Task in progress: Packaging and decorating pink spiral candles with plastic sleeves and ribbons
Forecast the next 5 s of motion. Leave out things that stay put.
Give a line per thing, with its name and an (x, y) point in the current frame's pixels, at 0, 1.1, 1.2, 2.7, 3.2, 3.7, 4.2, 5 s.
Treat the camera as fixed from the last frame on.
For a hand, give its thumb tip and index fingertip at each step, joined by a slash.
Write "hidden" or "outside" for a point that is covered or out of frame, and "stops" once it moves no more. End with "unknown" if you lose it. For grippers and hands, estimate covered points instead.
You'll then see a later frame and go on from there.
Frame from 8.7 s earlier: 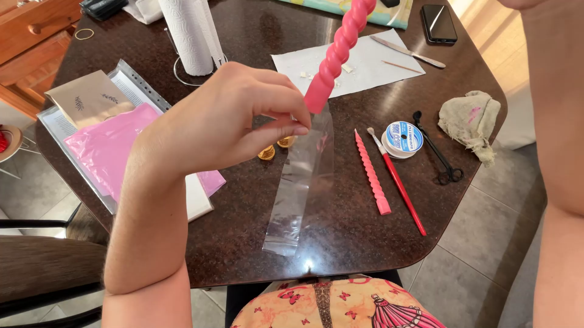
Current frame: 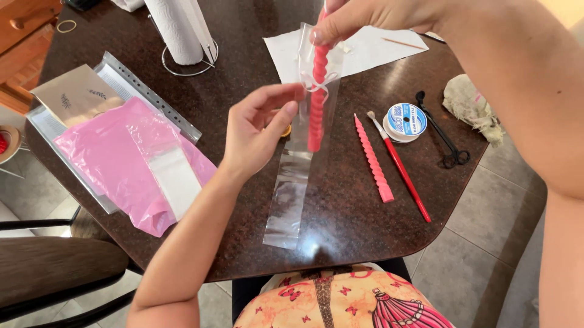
pink spiral candle with white bow: (319, 77) (311, 81) (312, 81) (322, 39) (308, 52) (319, 110) (289, 154) (302, 180)
clear plastic sleeve: (318, 96) (309, 101) (309, 103) (314, 41) (301, 52) (318, 100) (286, 143) (310, 163)
red-handled paintbrush: (401, 168) (401, 168) (401, 168) (401, 168) (401, 168) (401, 168) (401, 168) (447, 132)
left hand: (294, 104)/(299, 86) (300, 69)/(301, 59) (301, 59)/(311, 63) outside/(307, 3) outside (311, 134)/(326, 114) (293, 160)/(301, 147) (305, 199)/(311, 176)
right hand: (317, 41)/(322, 48) (304, 48)/(312, 56) (309, 52)/(315, 45) unknown

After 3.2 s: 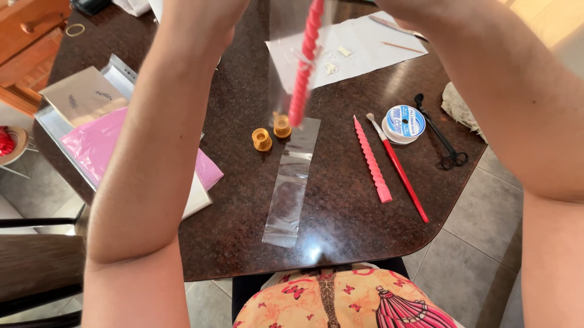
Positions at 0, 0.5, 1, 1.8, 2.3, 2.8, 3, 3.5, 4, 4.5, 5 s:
pink spiral candle with white bow: (307, 56) (319, 114) (290, 157) (302, 183) (305, 178) (295, 167) (296, 170) (291, 181) (288, 177) (287, 178) (283, 173)
clear plastic sleeve: (299, 56) (318, 104) (286, 146) (310, 167) (313, 161) (296, 144) (296, 147) (292, 163) (294, 159) (291, 159) (290, 152)
red-handled paintbrush: (399, 169) (399, 169) (399, 169) (446, 136) (472, 74) (358, 74) (346, 77) (353, 94) (482, 49) (353, 47) (310, 83)
left hand: outside (311, 138)/(325, 118) (293, 163)/(301, 150) (305, 202)/(311, 179) (303, 208)/(309, 174) (303, 196)/(304, 160) (305, 197)/(305, 162) (293, 116)/(302, 113) (302, 123)/(302, 116) (300, 120)/(307, 113) (294, 110)/(305, 104)

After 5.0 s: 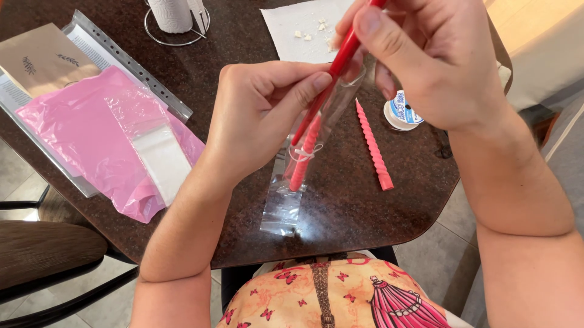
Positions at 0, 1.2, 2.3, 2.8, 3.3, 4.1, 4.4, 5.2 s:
pink spiral candle with white bow: (305, 153) (301, 158) (296, 160) (297, 157) (299, 156) (299, 153) (298, 151) (294, 157)
clear plastic sleeve: (315, 129) (311, 135) (304, 136) (305, 136) (308, 132) (303, 131) (303, 133) (295, 137)
red-handled paintbrush: (351, 46) (333, 85) hidden hidden (469, 65) (411, 156) stops
left hand: (324, 79)/(336, 73) (323, 77)/(337, 72) (318, 72)/(331, 75) (312, 68)/(330, 78) (313, 61)/(318, 82) (312, 61)/(320, 79) (306, 86)/(270, 74) (283, 111)/(288, 105)
right hand: (358, 12)/(342, 38) (333, 61)/(342, 52) unknown

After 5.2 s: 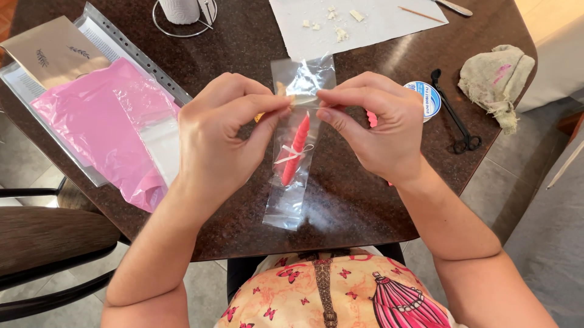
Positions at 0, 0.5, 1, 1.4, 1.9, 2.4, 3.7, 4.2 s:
pink spiral candle with white bow: (296, 150) (293, 147) (289, 144) (274, 121) (276, 126) (285, 144) (276, 148) (270, 148)
clear plastic sleeve: (297, 129) (294, 140) (292, 135) (274, 112) (276, 115) (279, 133) (271, 142) (265, 141)
left hand: (284, 103)/(289, 97) (289, 113)/(288, 94) (286, 111)/(288, 103) (261, 86)/(262, 79) (258, 91)/(260, 84) (255, 79)/(258, 77) (253, 82)/(267, 79) (246, 79)/(263, 81)
right hand: (317, 108)/(321, 95) (314, 109)/(325, 107) (345, 94)/(346, 75) (366, 126)/(365, 116) (337, 151)/(335, 123) (309, 166)/(281, 156) (297, 186)/(283, 154) (293, 197)/(278, 162)

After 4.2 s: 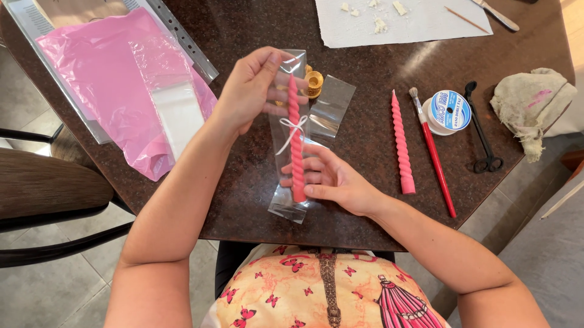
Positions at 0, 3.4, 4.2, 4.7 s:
pink spiral candle with white bow: (296, 137) (266, 118) stops
clear plastic sleeve: (292, 128) (264, 113) stops
spool of white cord with blue label: (447, 112) (447, 112) (384, 112) (366, 153)
left hand: (279, 56)/(295, 62) (263, 34)/(266, 14) (373, 168)/(364, 121) (306, 87)/(311, 89)

